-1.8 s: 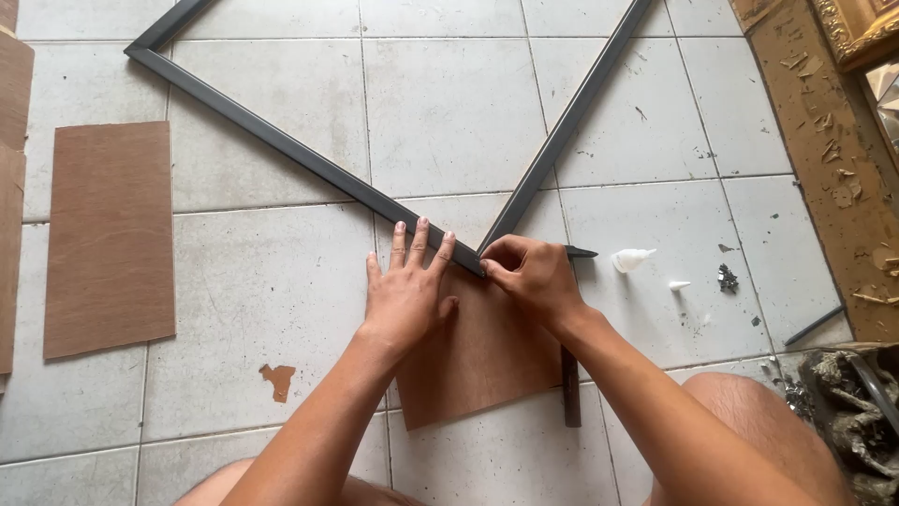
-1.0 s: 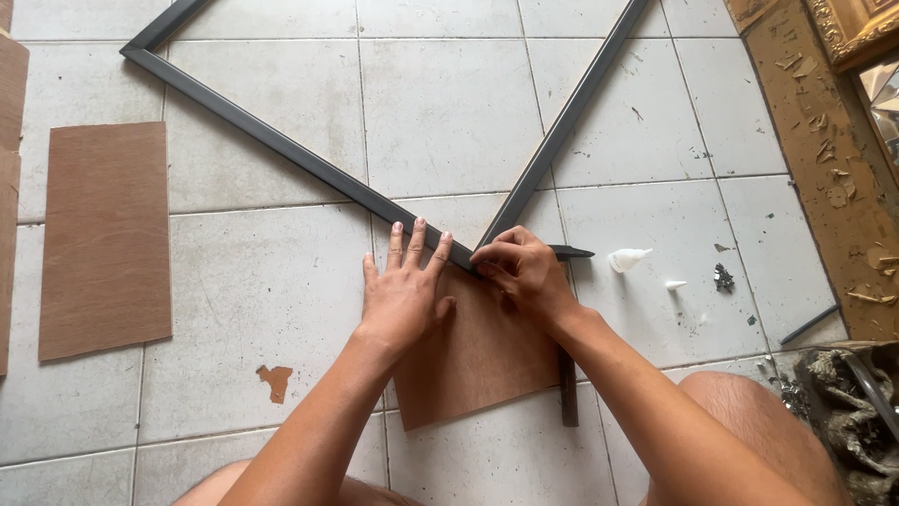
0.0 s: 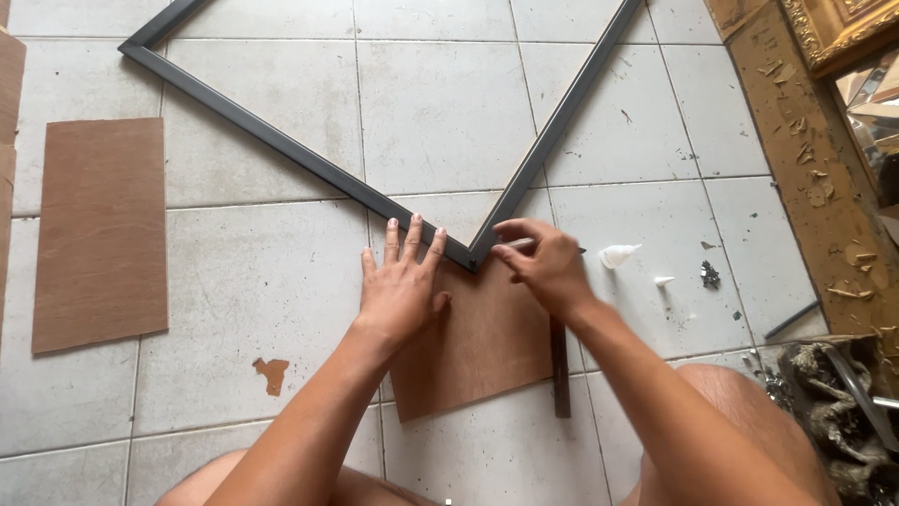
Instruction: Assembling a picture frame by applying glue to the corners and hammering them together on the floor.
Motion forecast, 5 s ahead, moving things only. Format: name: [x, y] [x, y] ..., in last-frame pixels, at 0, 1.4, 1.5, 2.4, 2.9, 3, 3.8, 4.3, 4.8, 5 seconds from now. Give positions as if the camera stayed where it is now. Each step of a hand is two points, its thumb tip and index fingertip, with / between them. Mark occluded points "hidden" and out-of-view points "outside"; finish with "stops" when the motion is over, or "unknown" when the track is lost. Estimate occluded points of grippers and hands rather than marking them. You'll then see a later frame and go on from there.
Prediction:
wooden-handled hammer: [559, 332] [522, 309] [523, 308] [525, 289] [530, 280] [514, 308] stops
left hand: [444, 297]/[440, 234] [476, 323]/[471, 272] [476, 325]/[471, 271] [478, 324]/[472, 269] [477, 319]/[471, 269] stops
right hand: [491, 250]/[491, 230] [509, 304]/[490, 259] [508, 302]/[492, 257] [508, 289]/[494, 241] [521, 285]/[519, 230] [499, 302]/[485, 252] [498, 303]/[483, 251] [504, 292]/[490, 237] [504, 300]/[485, 246] [506, 299]/[486, 246]

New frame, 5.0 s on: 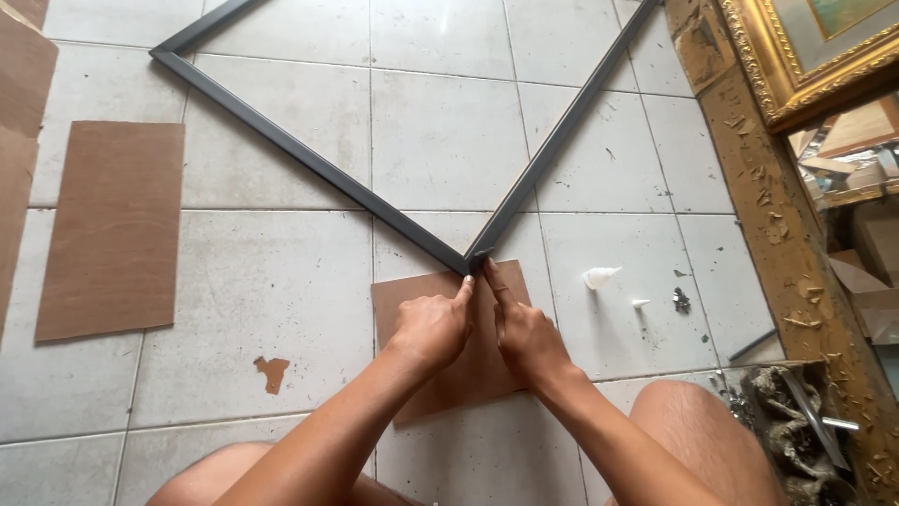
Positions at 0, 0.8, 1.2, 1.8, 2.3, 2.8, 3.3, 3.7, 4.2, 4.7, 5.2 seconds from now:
wooden-handled hammer: [513, 313] [550, 343] stops
small metal V-nail: hidden hidden hidden hidden [683, 302] [666, 245] [496, 247] [471, 259] [466, 265] stops
left hand: [466, 324]/[467, 282] [462, 318]/[465, 276] [471, 295]/[461, 299] [467, 284]/[448, 302] [465, 282]/[442, 300] [448, 293]/[450, 255] [453, 303]/[446, 243] stops
right hand: [501, 309]/[485, 260] [553, 316]/[553, 303] [711, 306]/[711, 303] [692, 309]/[693, 308] [686, 304]/[684, 315] [671, 242]/[674, 245] [501, 251]/[498, 244] [477, 262]/[471, 252] [475, 267]/[462, 256] [477, 268]/[470, 233] [514, 285]/[515, 278]

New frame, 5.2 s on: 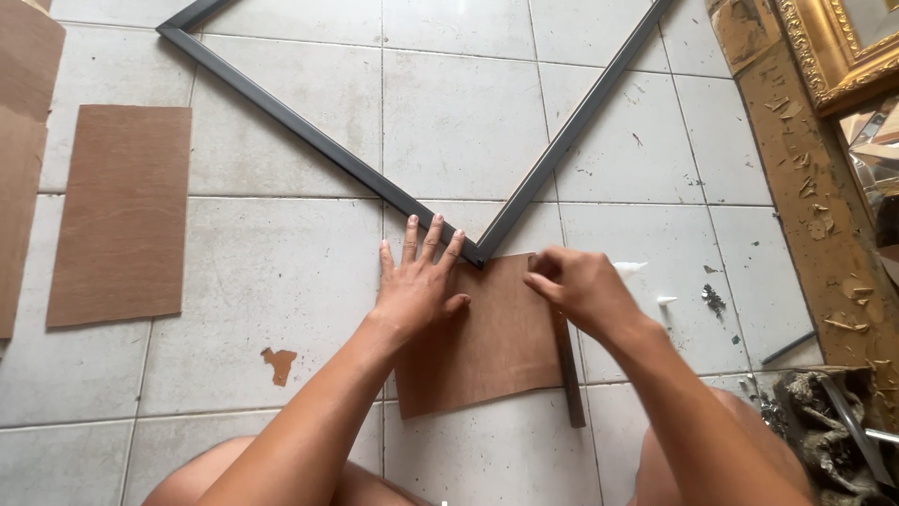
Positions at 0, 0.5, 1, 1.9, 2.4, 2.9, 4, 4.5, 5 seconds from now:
wooden-handled hammer: [563, 342] [575, 329] [533, 321] [537, 306] [539, 300] [524, 320] [520, 328] [578, 348] [592, 363]
left hand: [466, 300]/[460, 235] [463, 306]/[464, 243] [469, 304]/[464, 247] [463, 309]/[464, 247] [463, 309]/[464, 248] [461, 308]/[465, 246] [465, 309]/[467, 243] [483, 297]/[469, 241] [468, 286]/[455, 255]
right hand: [530, 280]/[532, 272] [553, 316]/[559, 300] [526, 320]/[511, 275] [529, 307]/[525, 251] [534, 305]/[534, 253] [519, 324]/[506, 270] [516, 331]/[502, 273] [559, 316]/[563, 318] [507, 314]/[508, 287]

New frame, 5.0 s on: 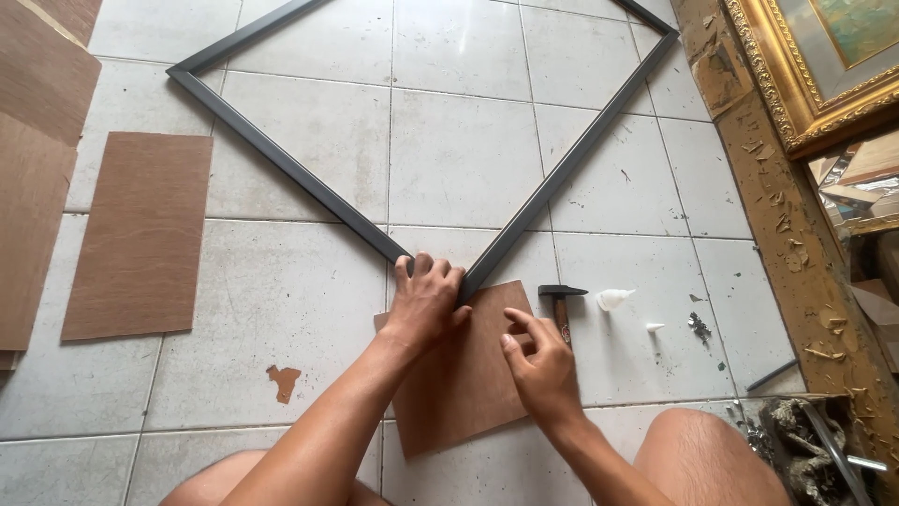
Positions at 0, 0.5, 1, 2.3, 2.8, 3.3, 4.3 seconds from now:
dark grey picture frame: [573, 160] [598, 148] [592, 135] [484, 198] [346, 127] [314, 119] [290, 111]
left hand: [467, 310]/[455, 280] [473, 311]/[471, 292] [416, 297]/[426, 260] [336, 178]/[318, 170] [437, 200]/[403, 170] [430, 220]/[402, 196] [456, 290]/[465, 255]
right hand: [505, 336]/[506, 310] [518, 244]/[508, 235] [533, 177]/[539, 172] [704, 223]/[696, 212] [603, 234]/[582, 232] [470, 237]/[450, 240] [466, 360]/[497, 309]

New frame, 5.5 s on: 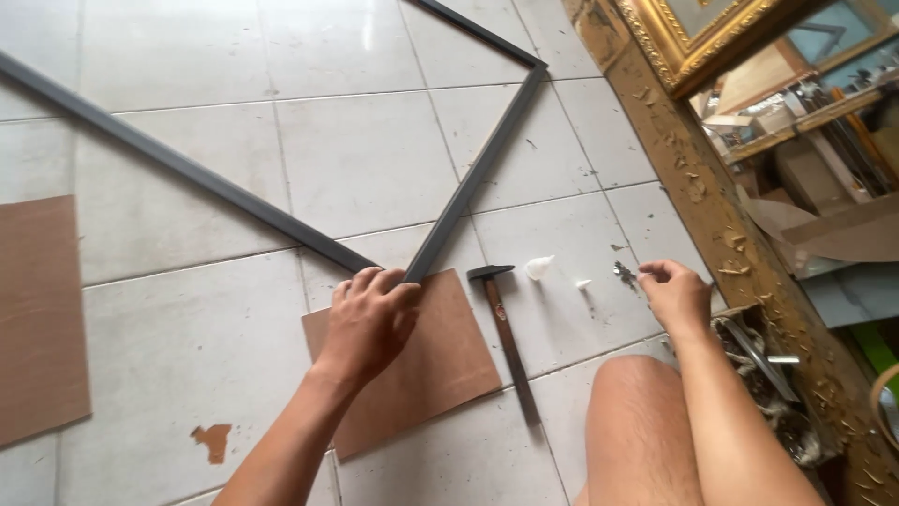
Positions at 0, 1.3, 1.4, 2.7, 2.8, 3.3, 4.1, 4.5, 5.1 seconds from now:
small metal V-nail: hidden [539, 237] [459, 244] [401, 272] [403, 271] [409, 271] [413, 282] [410, 285] [419, 277]
left hand: [410, 316]/[418, 296] [387, 309]/[387, 286] [386, 311]/[388, 284] [388, 273]/[397, 269] [391, 274]/[397, 266] [397, 279]/[401, 263] [383, 312]/[385, 301] [386, 312]/[390, 292] [386, 312]/[391, 290]
right hand: [647, 274]/[645, 265] [537, 229]/[541, 232] [458, 245]/[461, 243] [398, 275]/[394, 271] [395, 269]/[395, 272] [406, 272]/[408, 261] [408, 285]/[407, 267] [412, 287]/[404, 268] [417, 278]/[414, 271]

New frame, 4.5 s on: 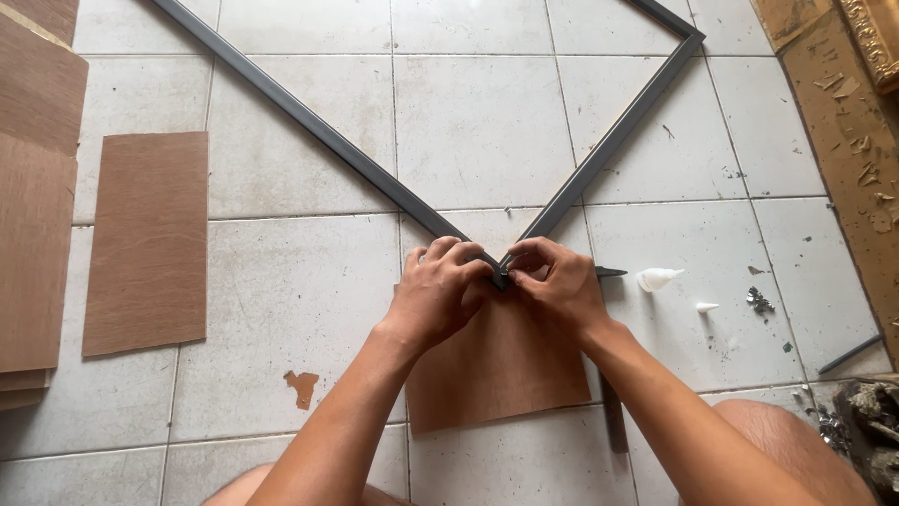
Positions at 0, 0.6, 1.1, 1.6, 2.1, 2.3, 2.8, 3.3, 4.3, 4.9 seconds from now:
wooden-handled hammer: [610, 382] [610, 382] [610, 382] [610, 382] [610, 382] [610, 382] [610, 382] [604, 369] [565, 340] [560, 344]
left hand: [481, 297]/[488, 277] [480, 297]/[489, 276] [478, 305]/[495, 277] [479, 309]/[499, 287] [481, 310]/[501, 285] [482, 311]/[501, 286] [485, 321]/[501, 285] [485, 329]/[500, 299] [474, 337]/[504, 285] [470, 337]/[500, 283]
right hand: [513, 276]/[508, 255] [519, 267]/[517, 259] [511, 263]/[502, 248] [512, 274]/[499, 259] [507, 270]/[507, 225] [506, 270]/[507, 225] [527, 276]/[527, 248] [588, 344]/[612, 307] [548, 318]/[543, 268] [545, 322]/[529, 275]

